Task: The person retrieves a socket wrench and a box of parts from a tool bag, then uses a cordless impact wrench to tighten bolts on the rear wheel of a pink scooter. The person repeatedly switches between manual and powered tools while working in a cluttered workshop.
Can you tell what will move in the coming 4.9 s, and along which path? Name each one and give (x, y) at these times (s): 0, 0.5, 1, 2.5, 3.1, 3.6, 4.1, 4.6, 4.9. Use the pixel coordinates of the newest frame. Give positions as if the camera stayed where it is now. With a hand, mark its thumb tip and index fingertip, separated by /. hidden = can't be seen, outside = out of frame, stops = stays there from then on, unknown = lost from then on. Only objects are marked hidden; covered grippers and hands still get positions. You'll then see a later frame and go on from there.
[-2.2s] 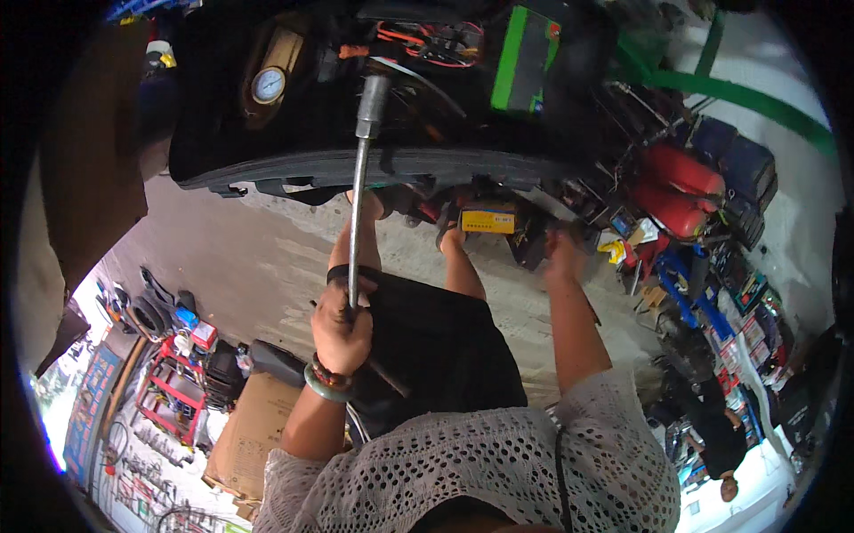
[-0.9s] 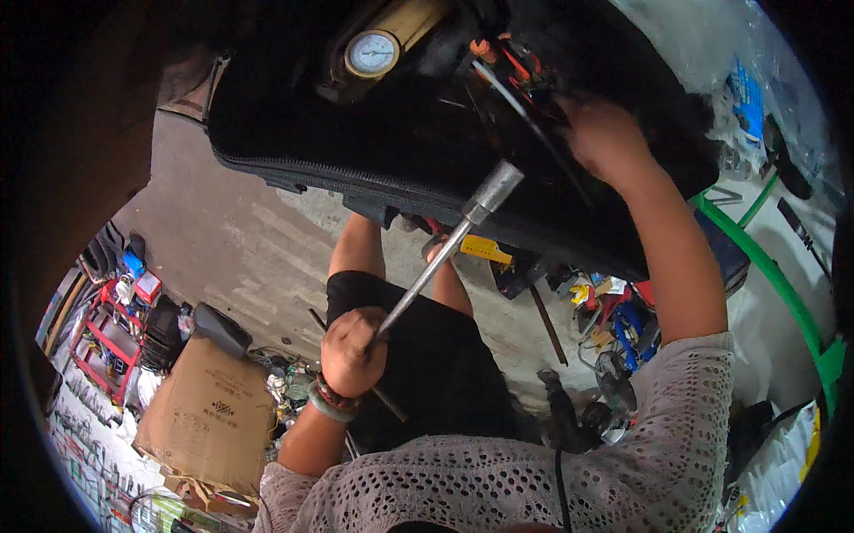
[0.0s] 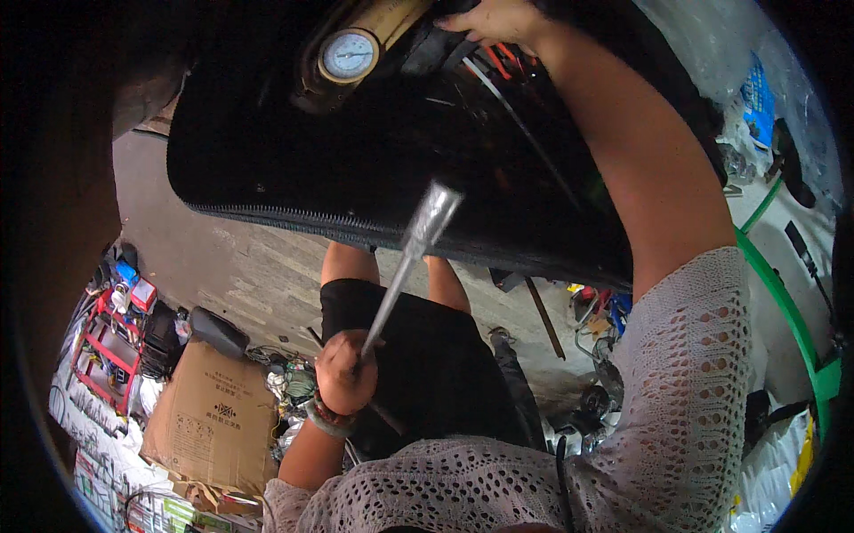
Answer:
T-handle socket wrench: (399, 280) (431, 348) (494, 316) (497, 334) (501, 332) (497, 330) (493, 324) (490, 315) (491, 311)
left hand: (366, 352)/(372, 347) (375, 372)/(381, 365) (407, 301)/(412, 302) (413, 317)/(415, 319) (412, 310)/(419, 302) (408, 307)/(421, 290) (408, 306)/(412, 311) (410, 296)/(410, 314) (411, 294)/(411, 313)
right hand: (444, 29)/(458, 13) (454, 37)/(465, 4) (461, 171)/(456, 155) (495, 131)/(490, 121) (480, 162)/(483, 160) (493, 158)/(483, 142) (488, 127)/(487, 89) (495, 148)/(490, 133) (494, 133)/(490, 126)

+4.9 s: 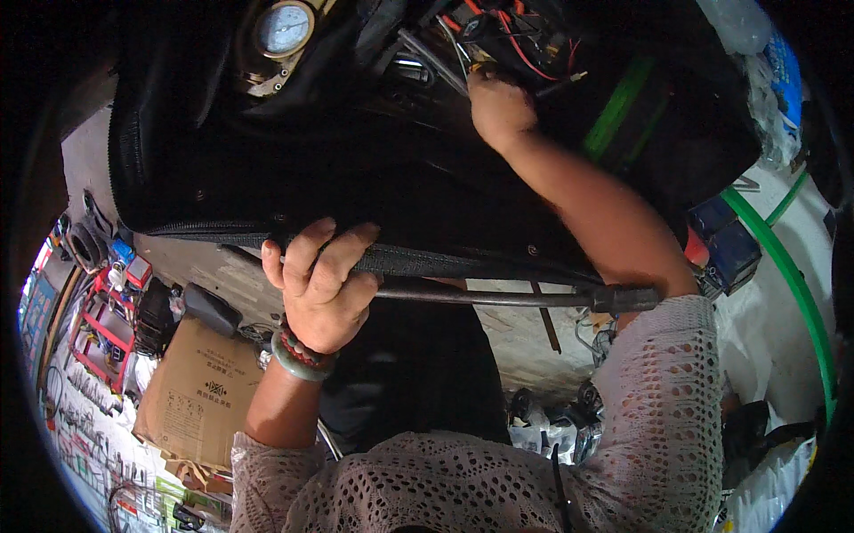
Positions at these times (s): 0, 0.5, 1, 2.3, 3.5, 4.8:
T-handle socket wrench: (460, 297) (452, 301) (448, 296) (450, 290) (444, 294) (454, 287)
left hand: (365, 273)/(362, 295) (365, 274)/(365, 293) (367, 274)/(365, 291) (385, 276)/(385, 279) (388, 276)/(375, 284) (366, 268)/(362, 285)
right hand: (480, 95)/(477, 88) (466, 159)/(462, 148) (434, 61)/(429, 57) unknown

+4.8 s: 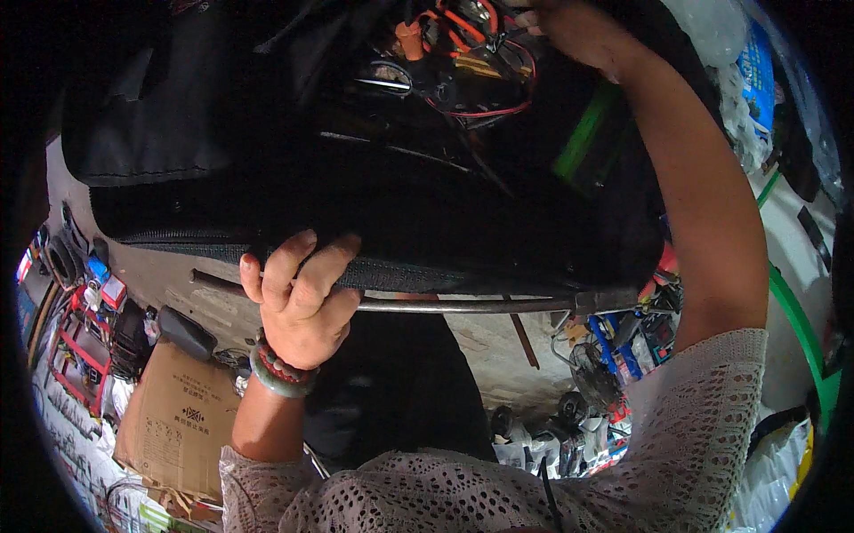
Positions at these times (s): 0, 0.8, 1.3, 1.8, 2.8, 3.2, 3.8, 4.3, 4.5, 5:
T-handle socket wrench: (434, 306) (427, 312) (425, 310) (420, 307) (414, 297) (473, 448) (467, 487) (429, 407) (415, 378) (403, 386)
flat steel tire lever: hidden hidden hidden hidden hidden (534, 312) (495, 444) (420, 348) (406, 342) (398, 377)
left hand: (346, 290)/(342, 307) (341, 290)/(337, 307) (344, 290)/(342, 305) (347, 289)/(352, 298) (347, 289)/(353, 270) (397, 395)/(414, 392) (412, 438)/(423, 433) (354, 395)/(369, 384) (348, 392)/(371, 367) (361, 406)/(348, 395)
right hand: (520, 26)/(512, 13) (495, 51)/(473, 35) (544, 57)/(535, 47) (490, 59)/(486, 41) (646, 145)/(666, 158) (651, 438)/(665, 402) (623, 484)/(624, 453) (470, 64)/(471, 44) (475, 67)/(477, 47) (514, 73)/(536, 51)

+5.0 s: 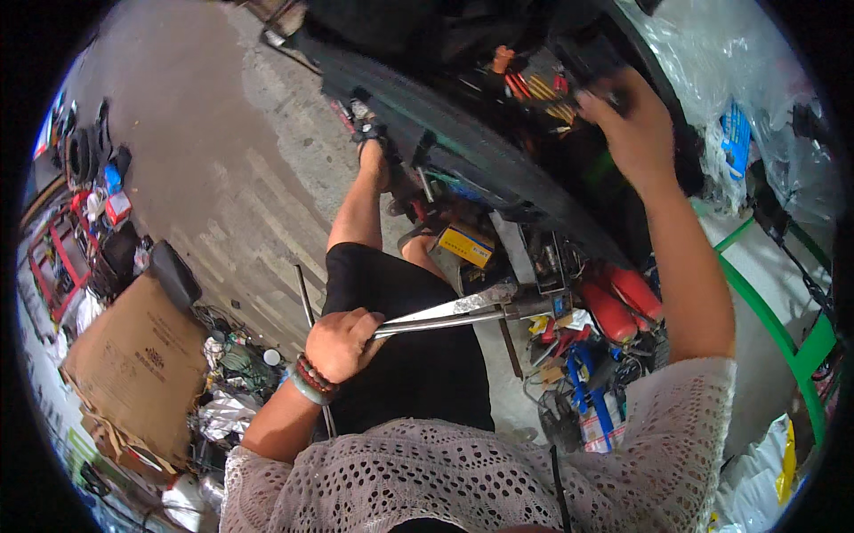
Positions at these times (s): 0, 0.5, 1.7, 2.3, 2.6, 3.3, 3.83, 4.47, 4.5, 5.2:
T-handle socket wrench: (430, 324) (399, 363) (261, 272) (178, 284) (163, 294) (152, 306) (157, 304) (163, 297) (163, 297) (170, 304)
flat steel tire lever: (427, 314) (403, 356) (260, 278) (179, 277) (163, 287) (154, 303) (159, 300) (168, 297) (169, 297) (177, 304)
silver open-end spanner: hidden (417, 331) hidden (186, 287) (173, 301) (161, 310) (167, 312) (174, 322) (175, 323) (184, 336)
deep steel socket: hidden (462, 330) (335, 120) (192, 277) (175, 290) (168, 306) (162, 311) (159, 314) (161, 315) (195, 335)
left hand: (380, 338)/(376, 320) (365, 359)/(363, 348) (260, 299)/(256, 293) (199, 311)/(193, 287) (187, 325)/(177, 302) (175, 340)/(167, 312) (182, 339)/(171, 310) (193, 339)/(177, 310) (193, 339)/(178, 310) (193, 349)/(200, 327)
right hand: (587, 98)/(600, 91) (450, 337)/(453, 325) (334, 121)/(337, 121) (187, 279)/(190, 263) (169, 295)/(172, 276) (162, 295)/(156, 281) (152, 298)/(151, 286) (149, 304)/(149, 288) (151, 306)/(152, 287) (186, 345)/(183, 334)

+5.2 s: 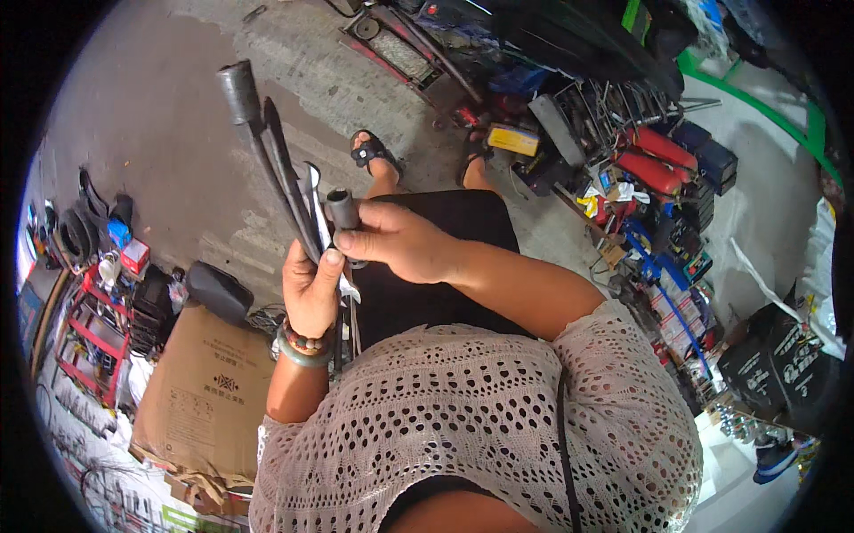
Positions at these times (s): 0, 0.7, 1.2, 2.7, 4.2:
T-handle socket wrench: (288, 216) (447, 226) (306, 287) hidden hidden
flat steel tire lever: (299, 211) (459, 224) (320, 287) hidden hidden
silver open-end spanner: (328, 233) (478, 270) (362, 320) hidden hidden
deep steel socket: (347, 224) (486, 251) (366, 291) hidden hidden
left hand: (336, 257)/(335, 232) (473, 273)/(468, 247) (348, 336)/(358, 306) unknown
right hand: (338, 239)/(321, 237) (477, 266)/(462, 264) (341, 315)/(331, 295) unknown

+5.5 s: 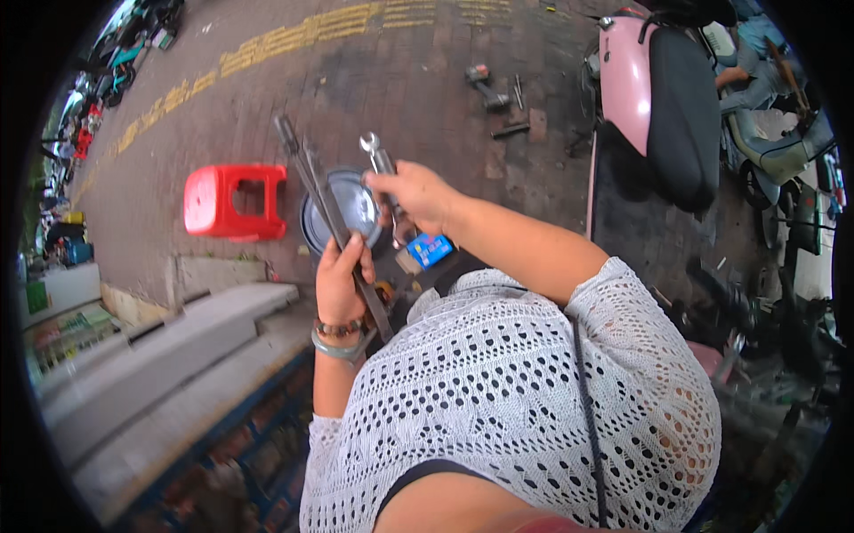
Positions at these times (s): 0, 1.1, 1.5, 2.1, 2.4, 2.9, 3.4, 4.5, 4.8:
T-handle socket wrench: (327, 211) outside outside outside outside outside hidden (523, 100) (523, 100)
flat steel tire lever: (347, 240) outside outside outside hidden hidden hidden (516, 99) (516, 99)
silver open-end spanner: (386, 191) outside outside outside outside outside (531, 50) (469, 125) (469, 125)
deep steel socket: (387, 176) outside outside outside outside (520, 5) hidden (518, 108) (517, 99)
cordless impact wrench: (487, 89) (487, 89) (487, 89) (487, 89) (487, 89) (487, 89) (487, 89) (481, 108) (481, 106)
left hand: (358, 239)/(363, 241) outside outside outside outside outside/(521, 3) (522, 53)/(515, 55) (513, 111)/(511, 111) (518, 106)/(515, 107)
right hand: (372, 180)/(382, 194) outside outside outside outside (529, 4)/(529, 18) (528, 44)/(523, 57) (484, 104)/(483, 110) (487, 104)/(484, 103)

